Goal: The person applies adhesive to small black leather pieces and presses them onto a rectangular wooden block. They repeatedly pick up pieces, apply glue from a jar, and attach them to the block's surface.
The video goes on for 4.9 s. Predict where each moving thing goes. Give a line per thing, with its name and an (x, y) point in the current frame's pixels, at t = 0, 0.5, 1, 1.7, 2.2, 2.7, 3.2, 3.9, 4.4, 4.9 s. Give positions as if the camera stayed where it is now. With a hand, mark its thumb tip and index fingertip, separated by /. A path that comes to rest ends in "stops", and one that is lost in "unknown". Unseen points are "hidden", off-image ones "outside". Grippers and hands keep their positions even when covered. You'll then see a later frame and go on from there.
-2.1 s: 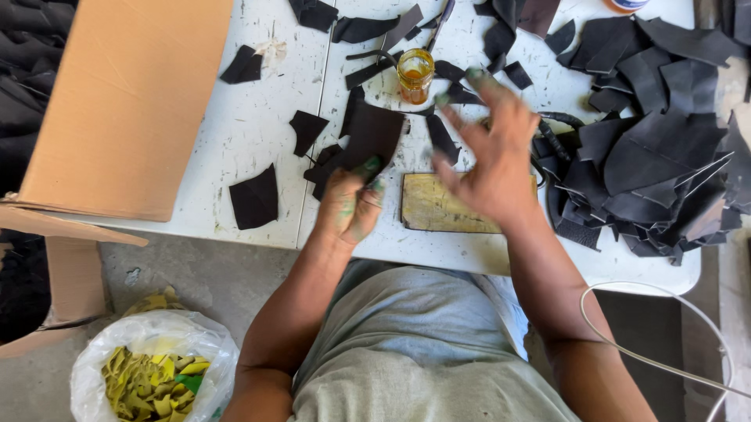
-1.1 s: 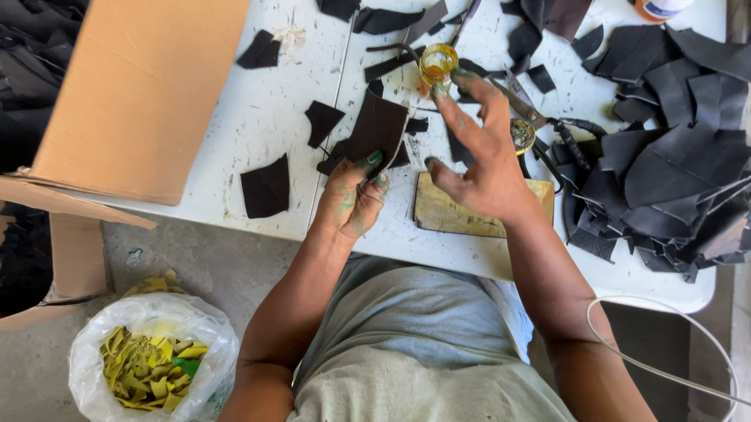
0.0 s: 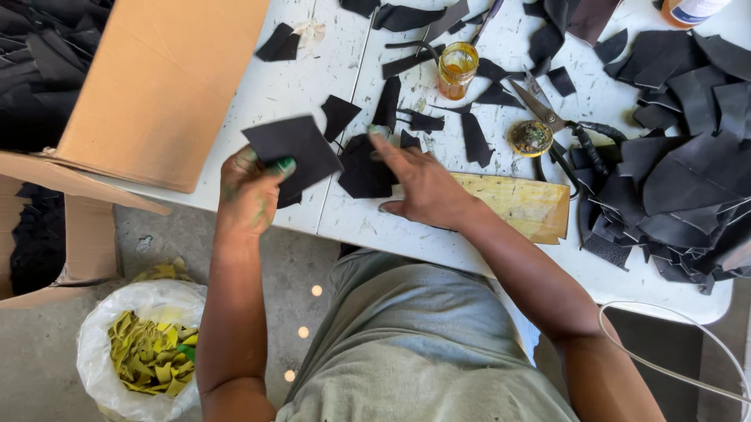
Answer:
black leather piece: (293, 154) (353, 183) (361, 189) stops
black leather piece: (366, 170) (364, 132) (369, 137) (354, 132) (372, 94) (420, 126) (435, 153) stops
left hand: (287, 163)/(280, 140) (355, 192)/(333, 159) (360, 145)/(342, 125) (336, 137)/(317, 126) (338, 88)/(323, 66) (420, 143)/(419, 109) (424, 163)/(429, 126) (420, 162)/(427, 121) (422, 167)/(430, 119) (423, 170)/(429, 124)
right hand: (386, 210)/(379, 126) (468, 83)/(471, 47) (465, 92)/(457, 67) (469, 102)/(450, 74) (479, 115)/(469, 77) (444, 155)/(500, 77) (477, 182)/(487, 119) (451, 240)/(448, 186) (444, 239)/(445, 203) (449, 222)/(457, 177)

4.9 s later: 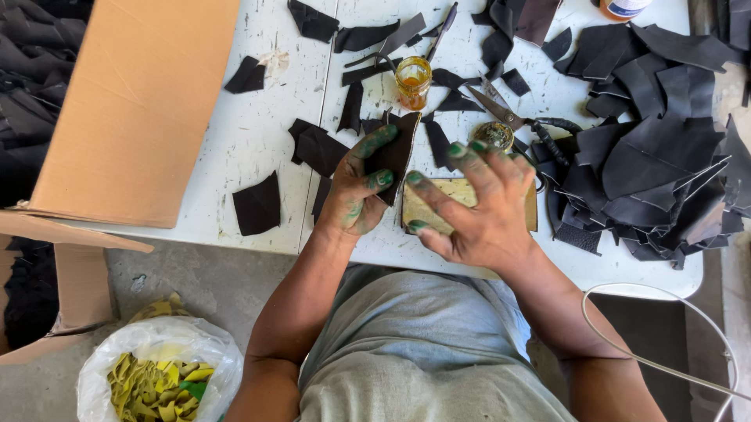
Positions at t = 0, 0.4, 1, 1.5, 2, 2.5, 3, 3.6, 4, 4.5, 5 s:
black leather piece: (393, 155) (400, 158) (397, 164) (398, 156) (395, 148) (289, 188) (279, 212) stops
black leather piece: (319, 151) (319, 151) (319, 151) (319, 151) (319, 151) (319, 151) (319, 151) (296, 117) (318, 148) (366, 156) (389, 167)
left hand: (388, 175)/(390, 129) (390, 182)/(396, 135) (388, 186)/(397, 140) (388, 180)/(391, 136) (389, 172)/(388, 130) (287, 195)/(282, 164) (297, 174)/(267, 146) (293, 122)/(272, 104) (322, 152)/(307, 125) (369, 166)/(362, 126) (389, 182)/(389, 138)
right hand: (417, 222)/(419, 177) (421, 209)/(427, 153) (436, 210)/(432, 164) (422, 246)/(414, 203) (410, 234)/(408, 189) (459, 161)/(474, 116) (420, 98)/(417, 65) (427, 105)/(408, 81) (434, 109)/(410, 82) (441, 167)/(421, 116) (445, 200)/(423, 158)

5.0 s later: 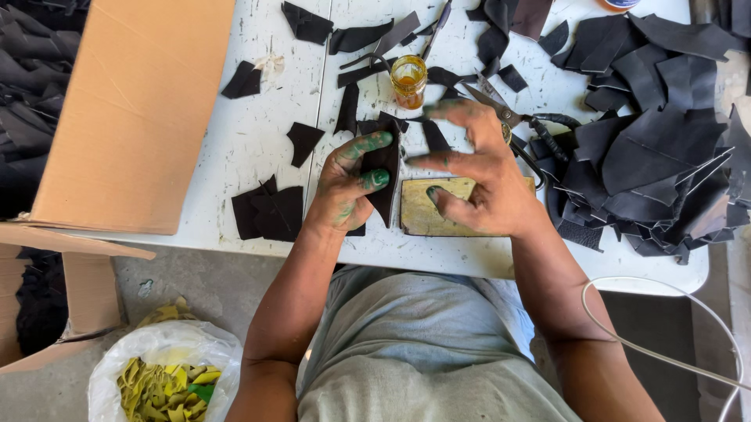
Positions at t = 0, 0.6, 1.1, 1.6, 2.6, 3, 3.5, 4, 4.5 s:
black leather piece: (381, 168) (381, 156) (379, 153) (380, 161) (396, 182) (394, 168) (389, 187) (256, 134) (245, 144)
left hand: (385, 182)/(383, 137) (382, 181)/(382, 131) (380, 181)/(380, 125) (382, 186)/(382, 132) (392, 207)/(396, 156) (392, 193)/(395, 140) (380, 203)/(384, 151) (260, 141)/(248, 113) (250, 128)/(249, 101)
right hand: (440, 200)/(416, 158) (426, 232)/(408, 176) (420, 231)/(406, 198) (422, 226)/(405, 204) (440, 183)/(425, 159) (432, 237)/(416, 208) (434, 199)/(420, 167) (427, 89)/(425, 55) (420, 82)/(407, 48)

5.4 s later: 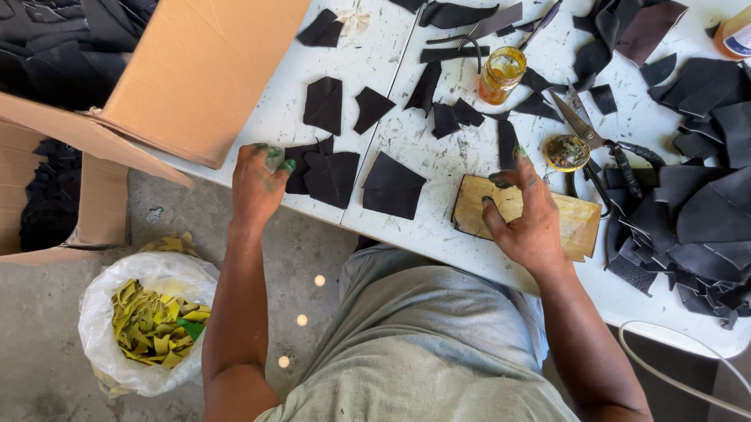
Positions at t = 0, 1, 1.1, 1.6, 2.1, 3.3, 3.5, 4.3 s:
black leather piece: (298, 166) (266, 140) (261, 121) (392, 165) (401, 143) (437, 136) stops
left hand: (289, 166)/(275, 155) (258, 142)/(243, 128) (247, 132)/(231, 122) (376, 182)/(371, 145) (405, 161)/(400, 142) (426, 155)/(432, 154) (432, 151)/(440, 154) (429, 157)/(435, 155)
right hand: (488, 204)/(524, 153) (323, 222)/(295, 163) (331, 226)/(307, 165) (426, 167)/(460, 79) (483, 104)/(502, 71) (482, 200)/(516, 123) (470, 216)/(481, 158) (462, 207)/(460, 174)

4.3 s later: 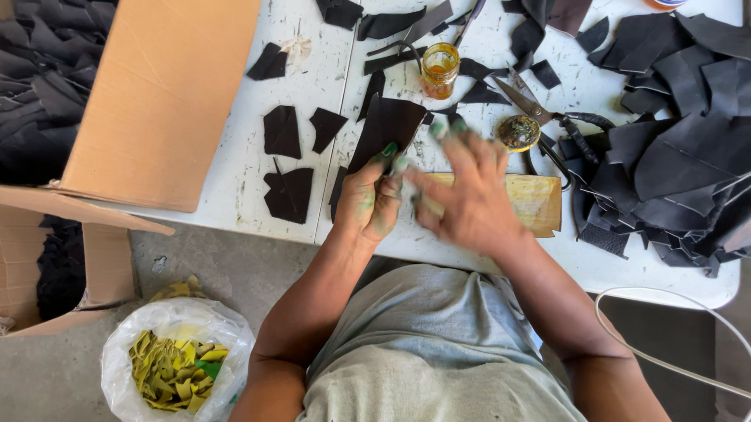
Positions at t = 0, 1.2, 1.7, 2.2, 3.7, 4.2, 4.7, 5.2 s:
black leather piece: (387, 132) (375, 127) (388, 132) (266, 148) (233, 170) stops
small black leather scrap: (268, 62) (268, 62) (268, 62) (268, 62) (280, 33) (280, 69) stops
glass jar of amber glue: (440, 70) (440, 70) (440, 70) (440, 70) (440, 70) (440, 70) (449, 72) outside
stained yellow jar lid: (518, 132) (518, 132) (518, 132) (518, 127) (541, 130) (495, 64) (457, 53) outside
left hand: (384, 156)/(389, 152) (375, 146)/(380, 142) (381, 155)/(385, 152) (271, 162)/(263, 139) (281, 51)/(282, 50) (327, 77)/(305, 35) (467, 88)/(455, 35) (473, 37)/outside
right hand: (420, 200)/(406, 170) (413, 204)/(398, 169) (439, 175)/(418, 141) (515, 147)/(522, 89) (536, 155)/(545, 105) (490, 90)/(505, 38) (464, 68)/(467, 27) (503, 13)/outside

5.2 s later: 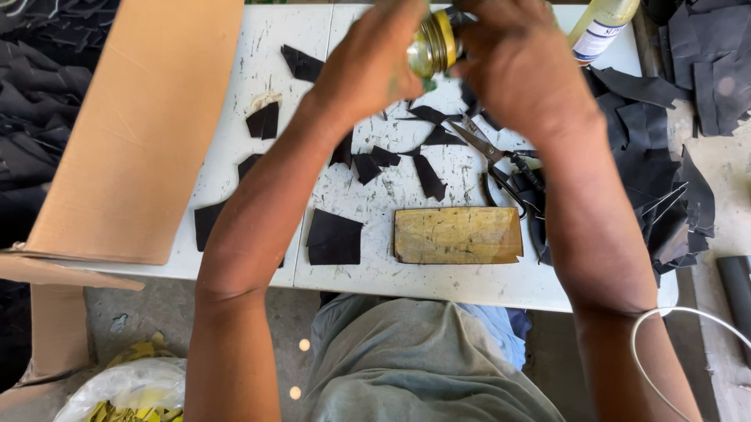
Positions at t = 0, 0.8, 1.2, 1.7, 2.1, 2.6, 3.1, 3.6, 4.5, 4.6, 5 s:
black leather piece: (334, 238) (334, 238) (334, 238) (334, 238) (334, 238) (334, 238) (336, 226) (385, 230) (391, 233) stops
glass jar of amber glue: (427, 47) (282, 53) (306, 96) (295, 102) stops
stained yellow jar lid: (454, 38) (281, 36) (302, 87) (290, 93) stops
rectangular wooden block: (456, 236) (456, 236) (456, 236) (456, 236) (456, 236) (456, 236) (448, 226) (425, 230) stops
left hand: (430, 88)/outside (311, 68)/(261, 37) (331, 116)/(285, 74) (462, 101)/(454, 57) (464, 123)/(471, 90) (470, 137)/(466, 122) (334, 232)/(320, 215) (382, 208)/(393, 199) (379, 199)/(400, 187) (372, 200)/(387, 181) (370, 224)/(368, 208)
right hand: (453, 70)/(460, 35) (512, 149)/(533, 108) (466, 194)/(480, 151) (474, 185)/(463, 151) (496, 196)/(471, 136) (466, 201)/(465, 153) (458, 257)/(469, 201) (434, 263)/(439, 211) stops

